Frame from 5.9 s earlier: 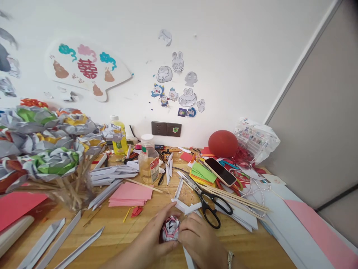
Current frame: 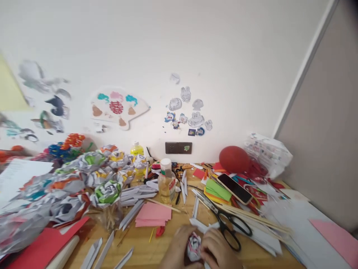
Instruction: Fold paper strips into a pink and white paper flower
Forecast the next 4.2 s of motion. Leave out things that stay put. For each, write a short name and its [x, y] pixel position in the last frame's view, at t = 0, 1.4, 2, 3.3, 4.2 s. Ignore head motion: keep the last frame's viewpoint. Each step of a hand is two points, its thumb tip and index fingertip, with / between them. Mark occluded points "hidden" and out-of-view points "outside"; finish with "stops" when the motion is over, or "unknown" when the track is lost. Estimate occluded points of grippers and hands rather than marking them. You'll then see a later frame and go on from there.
pink and white paper flower: [194, 247] [196, 248] [195, 248] [196, 256] [196, 255]
right hand: [199, 252]/[202, 256] [205, 261]/[202, 264] [211, 252]/[208, 256] [206, 264]/outside [204, 266]/[205, 267]

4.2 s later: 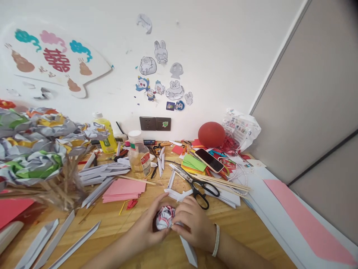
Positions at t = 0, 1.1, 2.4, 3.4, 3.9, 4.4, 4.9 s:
pink and white paper flower: [165, 217] [165, 216] [164, 217] [167, 211] [167, 209] [165, 213] [164, 214]
left hand: [167, 228]/[168, 195] [167, 225]/[167, 192] [168, 228]/[167, 193] [163, 223]/[167, 192] [170, 218]/[172, 196] [173, 222]/[169, 190] [173, 220]/[167, 189]
right hand: [171, 225]/[173, 225] [175, 235]/[169, 226] [179, 217]/[170, 205] [176, 213]/[173, 206] [177, 210]/[176, 212] [174, 217]/[172, 222] [177, 214]/[173, 220]

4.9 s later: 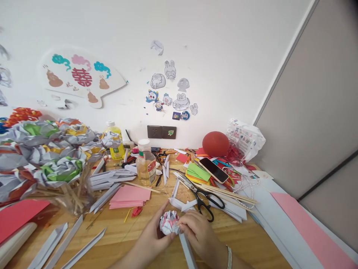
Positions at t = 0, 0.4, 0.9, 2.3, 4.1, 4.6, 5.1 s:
left hand: [178, 229]/[172, 197] [179, 232]/[173, 198] [177, 234]/[170, 198] [175, 236]/[171, 198] [176, 236]/[171, 200] [176, 230]/[169, 198] [173, 224]/[169, 197]
right hand: [182, 223]/[177, 230] [180, 225]/[179, 232] [178, 230]/[178, 232] [179, 225]/[180, 233] unknown

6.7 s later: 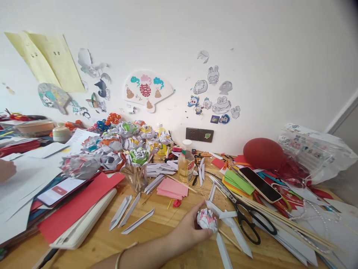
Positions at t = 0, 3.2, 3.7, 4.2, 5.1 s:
left hand: [216, 236]/[210, 202] [218, 234]/[210, 203] [217, 234]/[211, 203] [215, 235]/[208, 202] [216, 231]/[207, 210]

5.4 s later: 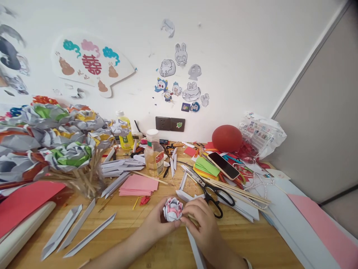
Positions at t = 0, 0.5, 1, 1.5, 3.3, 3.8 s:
left hand: [184, 221]/[180, 204] [181, 222]/[179, 200] [182, 221]/[180, 200] [183, 220]/[179, 200] [180, 222]/[179, 209] [176, 217]/[179, 203]
right hand: [183, 214]/[182, 216] [184, 215]/[184, 218] [185, 218]/[183, 223] stops

